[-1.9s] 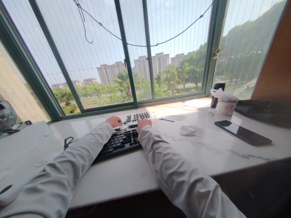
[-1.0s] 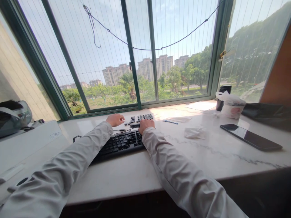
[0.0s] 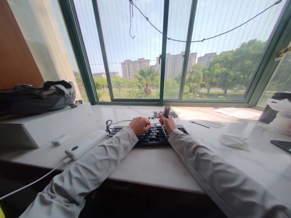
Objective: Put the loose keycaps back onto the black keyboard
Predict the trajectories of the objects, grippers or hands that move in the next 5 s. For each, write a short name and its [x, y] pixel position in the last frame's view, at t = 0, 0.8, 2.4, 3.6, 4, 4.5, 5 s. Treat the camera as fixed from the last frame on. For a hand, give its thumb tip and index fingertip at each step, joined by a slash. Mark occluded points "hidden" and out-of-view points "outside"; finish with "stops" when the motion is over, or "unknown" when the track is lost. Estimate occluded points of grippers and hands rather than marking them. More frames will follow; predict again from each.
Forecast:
black keycap puller brush: [162, 117] [165, 117] [164, 120] [168, 116] [169, 116] [160, 120] [156, 120]
left hand: [152, 126]/[149, 127] [154, 132]/[153, 132] [155, 140]/[153, 135] [155, 136]/[153, 135] [156, 136]/[154, 134] [147, 137]/[149, 136] [145, 141]/[144, 139]

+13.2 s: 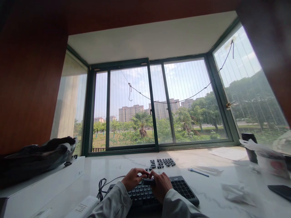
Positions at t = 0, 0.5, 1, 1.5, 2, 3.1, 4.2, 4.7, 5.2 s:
black keycap puller brush: [149, 180] [150, 180] [149, 179] [149, 181] [149, 181] [152, 177] [162, 169] [165, 169] [165, 167]
black keycap: hidden hidden hidden hidden hidden [144, 174] [139, 172] [139, 172] [134, 174]
left hand: [149, 177]/[151, 176] [146, 181]/[149, 176] [143, 180]/[148, 177] [145, 181]/[148, 177] [145, 182]/[147, 179] [145, 177]/[146, 173] [140, 176]/[141, 173] [140, 176]/[140, 170] [134, 177]/[136, 173]
right hand: [153, 185]/[150, 178] [151, 180]/[150, 179] [151, 180]/[150, 180] [153, 183]/[150, 180] [153, 183]/[150, 180] [153, 174]/[154, 176] [166, 170]/[165, 172] [166, 170]/[168, 174] [168, 169]/[170, 172]

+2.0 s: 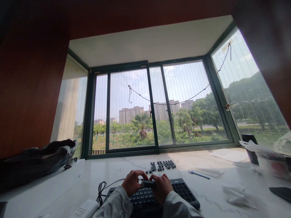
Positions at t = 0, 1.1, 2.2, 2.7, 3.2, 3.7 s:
black keycap puller brush: [150, 183] [153, 180] [162, 171] [165, 172] [165, 170] [162, 171]
black keycap: hidden [144, 176] [139, 175] [139, 175] [134, 177] [138, 168]
left hand: [145, 185]/[148, 181] [145, 179]/[146, 176] [140, 179]/[141, 176] [140, 179]/[140, 173] [135, 180]/[136, 176] [139, 169]/[139, 168]
right hand: [153, 186]/[150, 183] [153, 177]/[154, 179] [167, 172]/[165, 175] [166, 172]/[168, 176] stops

